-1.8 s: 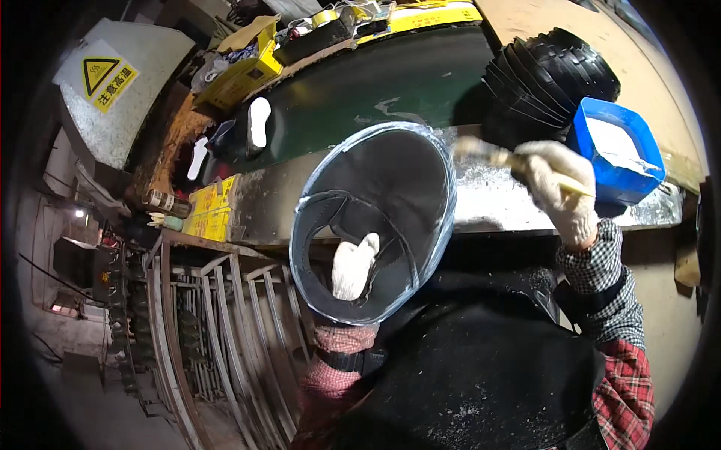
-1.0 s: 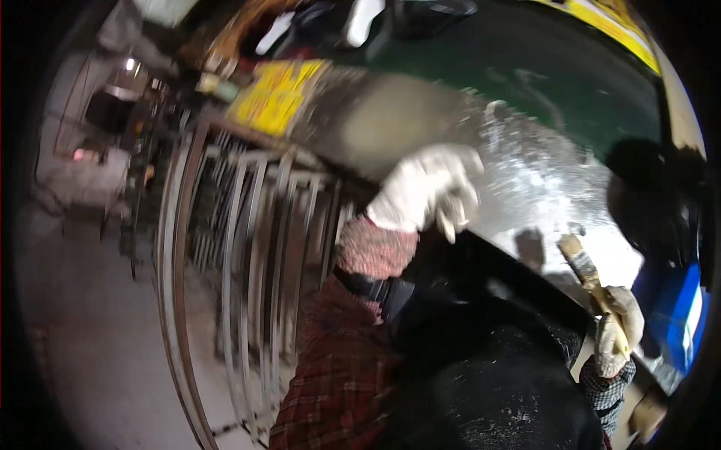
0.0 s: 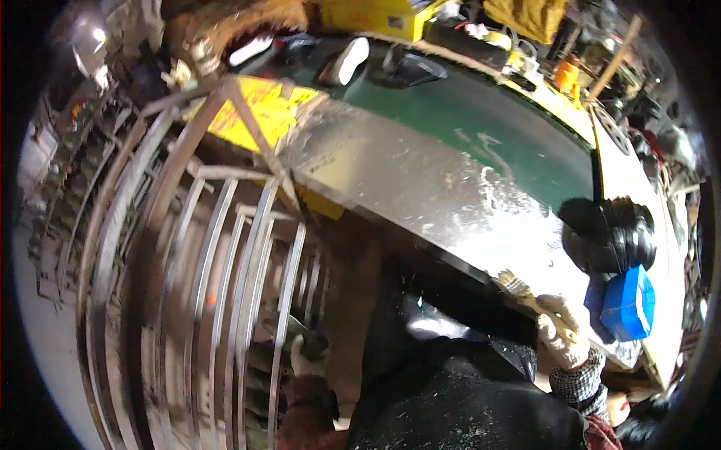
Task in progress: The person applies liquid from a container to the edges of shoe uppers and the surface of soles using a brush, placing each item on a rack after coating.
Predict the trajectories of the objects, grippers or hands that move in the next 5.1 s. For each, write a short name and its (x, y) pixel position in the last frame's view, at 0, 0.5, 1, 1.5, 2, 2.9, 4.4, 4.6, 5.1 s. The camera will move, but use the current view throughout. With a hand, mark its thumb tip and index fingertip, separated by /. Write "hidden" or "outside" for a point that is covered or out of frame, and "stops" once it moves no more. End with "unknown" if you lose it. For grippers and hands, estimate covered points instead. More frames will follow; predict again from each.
wooden-handled glue brush: (534, 304) (657, 327) (646, 331) (566, 281) (582, 244) (552, 302) (642, 337) (650, 318) (646, 322)
green shoe last with white sole: (306, 337) (501, 279) (504, 296) (508, 294) (526, 298) (517, 298) (490, 83) stops
black shoe upper: hidden hidden hidden hidden hidden hidden (618, 238) (579, 240) (511, 222)
left hand: (297, 337)/(314, 334) (441, 341)/(463, 288) (442, 295)/(476, 315) (434, 293)/(476, 313) (449, 299)/(488, 310) (442, 294)/(484, 309) (589, 217)/(582, 216) (528, 259)/(512, 237) (478, 193)/(477, 167)
right hand: (541, 320)/(545, 301) (652, 324)/(656, 315) (650, 328)/(646, 328) (572, 290)/(572, 275) (580, 255)/(573, 254) (572, 299)/(563, 292) (639, 346)/(643, 336) (646, 325)/(650, 317) (648, 317)/(648, 317)

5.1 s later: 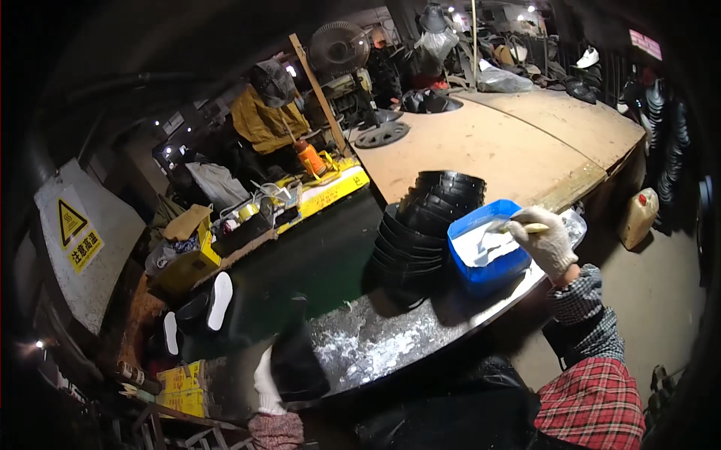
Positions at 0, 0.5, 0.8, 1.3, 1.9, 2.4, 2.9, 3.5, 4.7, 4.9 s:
wooden-handled glue brush: (516, 227) (433, 293) (376, 325) (324, 425) (412, 305) (411, 353) (384, 368) (375, 383) (516, 247) (416, 323)
black shoe upper: (299, 362) (343, 383) (333, 395) (340, 355) (334, 384) (261, 325) (241, 317) (216, 305) stops
green shoe last with white sole: hidden hidden hidden hidden hidden hidden hidden hidden (341, 402) (347, 388)
left hand: (287, 355)/(274, 341) (349, 395)/(352, 405) (342, 403)/(338, 390) (351, 381)/(357, 382) (354, 398)/(342, 386) (279, 341)/(284, 343) outside outside (323, 432)/(373, 424) (331, 421)/(374, 409)
right hand: (509, 226)/(512, 222) (439, 300)/(434, 286) (384, 323)/(377, 320) (339, 436)/(320, 418) (415, 309)/(411, 307) (426, 360)/(418, 348) (393, 369)/(390, 358) (378, 392)/(373, 377) (517, 238)/(515, 238) (428, 325)/(417, 315)

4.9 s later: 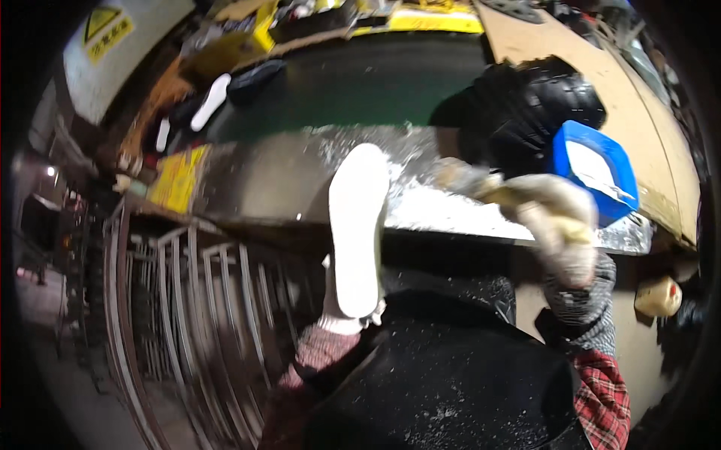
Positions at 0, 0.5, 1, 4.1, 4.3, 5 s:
wooden-handled glue brush: (505, 196) (408, 157) (379, 296) hidden (687, 263) (641, 216)
green shoe last with white sole: (358, 228) (383, 247) (381, 223) (242, 90) stops
left hand: (321, 260)/(376, 269) (328, 266)/(375, 264) (327, 253)/(364, 240) unknown
right hand: (518, 207)/(510, 187) (412, 152)/(409, 152) (390, 313)/(377, 289) unknown

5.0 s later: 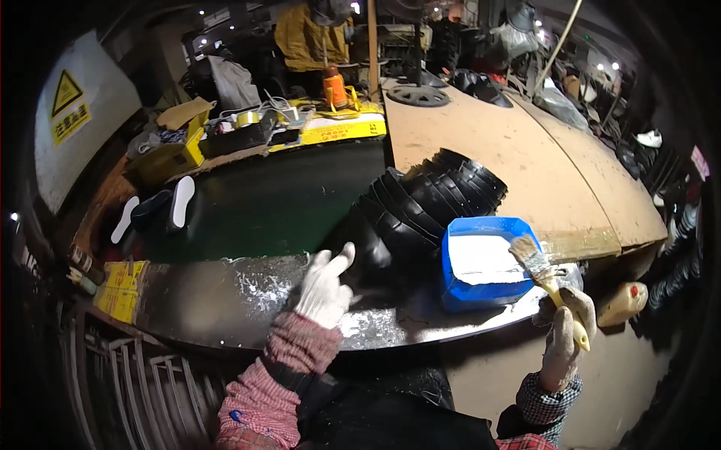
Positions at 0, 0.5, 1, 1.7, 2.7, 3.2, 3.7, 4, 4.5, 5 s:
wooden-handled glue brush: (549, 287) (523, 261) (522, 312) (344, 296) (380, 284) (386, 339) (334, 328) (286, 354) (290, 378) (534, 262)
black shoe upper: (358, 256) (260, 303) (249, 311) (285, 344) (281, 337) (230, 237) (164, 221) stops
green shoe last with white sole: hidden hidden hidden hidden hidden hidden hidden hidden outside (234, 348)
left hand: (354, 255)/(351, 262) (250, 344)/(242, 329) (242, 355)/(242, 343) (280, 367)/(276, 353) (276, 356)/(276, 345) (233, 254)/(232, 253) (275, 449)/(273, 444) outside outside/(253, 449) (204, 414)/(237, 367)
right hand: (566, 307)/(567, 289) (523, 254)/(530, 253) (541, 311)/(538, 311) (354, 297)/(351, 289) (397, 302)/(395, 284) (405, 332)/(399, 335) (344, 327)/(344, 314) (291, 360)/(287, 345) (289, 392)/(304, 369) (538, 285)/(543, 264)

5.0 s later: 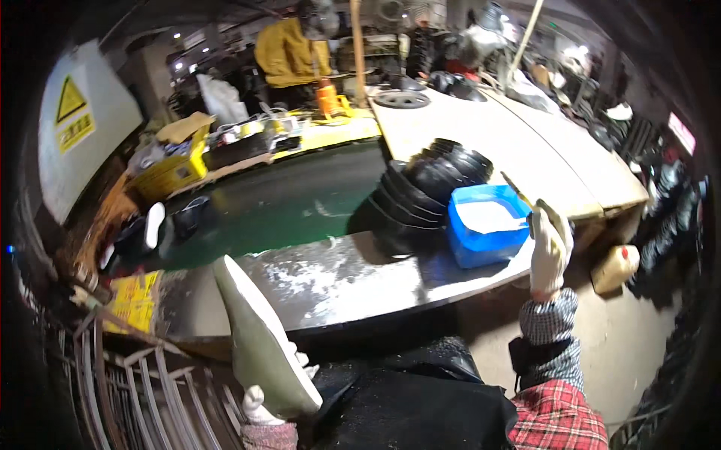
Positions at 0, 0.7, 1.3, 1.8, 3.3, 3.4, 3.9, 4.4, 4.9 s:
wooden-handled glue brush: (530, 204) (456, 259) (344, 252) (371, 358) (521, 217) (540, 212) (398, 235) (357, 247) (307, 353)
green shoe last with white sole: (265, 337) (313, 341) (332, 337) (331, 324) (210, 205) stops
black shoe upper: hidden hidden hidden hidden (286, 269) (243, 316) (250, 325) (275, 310) (326, 279)
left hand: (256, 393)/(282, 342) (282, 360)/(330, 360) (292, 357)/(336, 349) (299, 346)/(323, 329) (257, 264)/(271, 256) (220, 327)/(227, 314) (256, 348)/(256, 332) (283, 314)/(275, 298) (334, 313)/(333, 310)
right hand: (537, 219)/(537, 206) (477, 239)/(474, 237) (343, 253)/(343, 256) (383, 364)/(374, 354) (522, 209)/(524, 211) (544, 211)/(544, 209) (424, 251)/(416, 229) (369, 251)/(364, 241) (322, 367)/(299, 337)

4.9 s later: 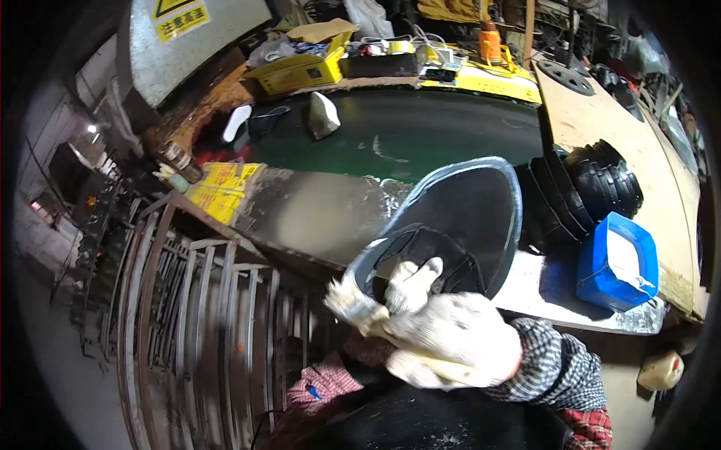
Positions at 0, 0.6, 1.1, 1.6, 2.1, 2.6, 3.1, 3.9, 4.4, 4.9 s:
wooden-handled glue brush: (397, 337) (571, 268) (532, 313) (508, 308) (479, 300) (454, 333) (665, 272) (481, 275) (477, 239) (471, 351)
black shoe upper: (439, 238) (427, 261) (400, 158) (327, 125) stops
green shoe last with white sole: hidden hidden hidden hidden hidden (305, 376) (361, 274) (410, 293) (424, 298) (423, 289)
left hand: (433, 280)/(433, 276) (416, 281)/(409, 276) (402, 183)/(400, 170) (361, 351)/(364, 347) (287, 423)/(285, 429) (305, 385)/(314, 378) (324, 335)/(370, 300) (365, 311)/(418, 325) (376, 315)/(420, 318) (384, 305)/(416, 301)
right hand: (405, 358)/(397, 317) (576, 279)/(575, 271) (530, 333)/(536, 310) (521, 314)/(519, 298) (498, 305)/(482, 285) (459, 344)/(469, 327) (664, 278)/(663, 274) (485, 285)/(486, 263) (476, 248)/(472, 246) (492, 359)/(479, 341)

